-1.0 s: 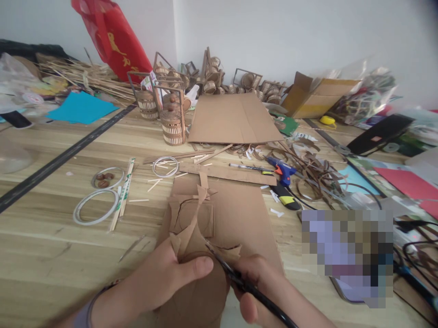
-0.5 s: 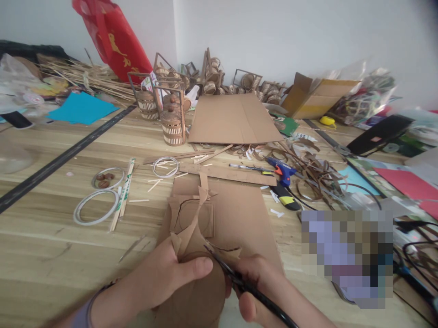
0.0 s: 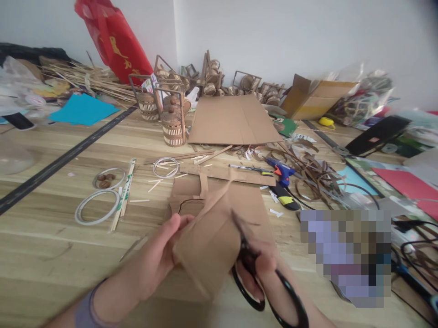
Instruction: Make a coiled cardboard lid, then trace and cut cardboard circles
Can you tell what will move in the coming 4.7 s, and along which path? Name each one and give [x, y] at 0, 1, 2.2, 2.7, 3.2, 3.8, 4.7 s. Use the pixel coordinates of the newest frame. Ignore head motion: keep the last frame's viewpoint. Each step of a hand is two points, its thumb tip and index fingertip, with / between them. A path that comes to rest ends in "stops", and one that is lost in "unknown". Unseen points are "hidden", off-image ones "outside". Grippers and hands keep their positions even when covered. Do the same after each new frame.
black scissors: [252, 262] [241, 263] [246, 263] [246, 262] [245, 262] stops
left hand: [185, 217]/[205, 230] [203, 230]/[207, 236] [208, 235]/[218, 235] [210, 235]/[223, 233] [206, 235]/[213, 229] [208, 236]/[215, 231] [209, 230]/[213, 225]
right hand: [263, 253]/[244, 283] [252, 263]/[232, 289] [263, 273]/[235, 278] [265, 273]/[232, 276] unknown

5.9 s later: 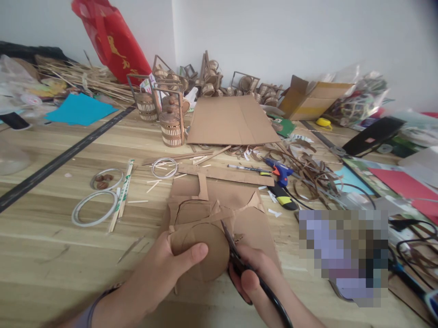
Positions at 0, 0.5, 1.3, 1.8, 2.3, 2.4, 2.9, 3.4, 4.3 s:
left hand: [212, 239]/[214, 224] [212, 240]/[214, 229] [210, 241]/[211, 228] [206, 231]/[207, 224] [208, 237]/[211, 229] [209, 239]/[213, 233] [207, 240]/[211, 231] [208, 239]/[210, 229] [194, 221]/[204, 233]
right hand: [246, 274]/[238, 285] [245, 270]/[231, 282] [245, 267]/[238, 283] [244, 279]/[238, 287] [254, 288]/[243, 290] [254, 289]/[245, 290] [257, 289]/[245, 291] [248, 278]/[226, 286] [249, 269]/[229, 283]

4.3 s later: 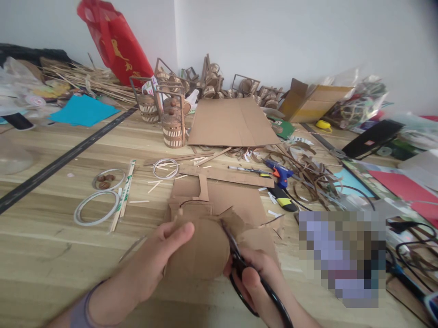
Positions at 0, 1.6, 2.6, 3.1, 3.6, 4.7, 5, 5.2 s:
cardboard piece with traced circle: [200, 248] [202, 242] stops
left hand: [195, 221]/[205, 233] [210, 236]/[203, 272] [208, 237]/[198, 275] [211, 235]/[203, 268] [213, 230]/[207, 247] [217, 236]/[207, 250] [219, 235]/[209, 253] [217, 235]/[208, 249]
right hand: [248, 268]/[229, 282] [262, 278]/[224, 281] [255, 266]/[228, 283] [251, 263]/[228, 285] [248, 262]/[227, 286] [249, 272]/[228, 286] stops

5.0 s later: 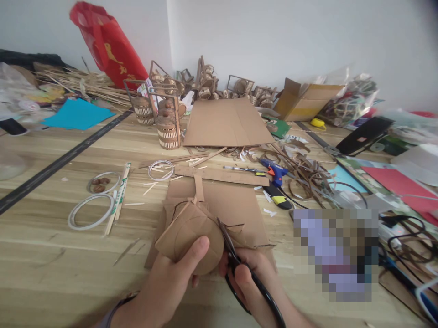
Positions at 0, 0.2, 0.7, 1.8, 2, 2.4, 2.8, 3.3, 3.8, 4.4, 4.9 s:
cardboard piece with traced circle: [195, 240] [195, 240] [196, 241] [203, 249] [203, 248] [203, 248] [201, 246] [198, 240] stops
left hand: [212, 235]/[203, 253] [210, 235]/[202, 249] [213, 235]/[207, 245] [221, 245]/[214, 264] [222, 245]/[216, 262] [220, 247]/[216, 260] [217, 244]/[211, 248] [210, 238]/[208, 243] stops
right hand: [238, 268]/[224, 286] [238, 267]/[227, 287] [238, 268]/[230, 289] [244, 251]/[220, 278] [250, 257]/[214, 266] [250, 272]/[213, 263] [247, 267]/[221, 272] [250, 275]/[226, 281] [248, 270]/[217, 276] [251, 272]/[213, 274] [245, 265]/[221, 276]

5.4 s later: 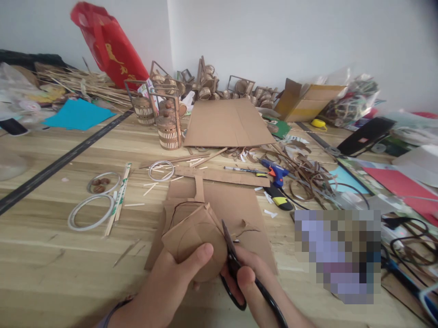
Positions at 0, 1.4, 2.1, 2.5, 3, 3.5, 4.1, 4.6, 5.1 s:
cardboard piece with traced circle: [197, 242] [199, 242] [200, 250] [200, 249] [199, 250] stops
left hand: [211, 240]/[207, 245] [210, 235]/[212, 225] [213, 243]/[209, 231] [213, 242]/[209, 230] [211, 244]/[204, 223] [211, 242]/[209, 232] [214, 245]/[208, 229] [214, 244]/[209, 227] [211, 241]/[211, 230]
right hand: [245, 268]/[225, 281] [240, 270]/[227, 282] [239, 287]/[220, 277] [239, 286]/[226, 285] [239, 285]/[229, 286] [246, 290]/[227, 283] [248, 285]/[217, 279] [242, 281]/[224, 286] [230, 289]/[224, 280]

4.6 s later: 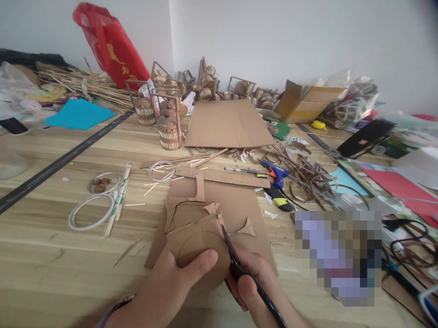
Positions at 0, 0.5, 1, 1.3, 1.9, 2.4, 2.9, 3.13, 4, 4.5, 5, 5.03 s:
left hand: [215, 245]/[210, 227] [212, 241]/[212, 231] [212, 241]/[208, 229] [212, 241]/[209, 230] [212, 242]/[208, 231] [211, 243]/[206, 234] [210, 242]/[204, 232] [210, 243]/[205, 230] [210, 243]/[206, 229] [211, 242]/[209, 227] [208, 235]/[204, 223] [209, 235]/[205, 225]
right hand: [244, 282]/[224, 286] [231, 290]/[225, 281] [240, 299]/[211, 274] [238, 297]/[218, 279] [234, 292]/[226, 284] [236, 292]/[231, 286] [236, 292]/[233, 287] [234, 293]/[232, 286] [233, 291]/[231, 286] stops

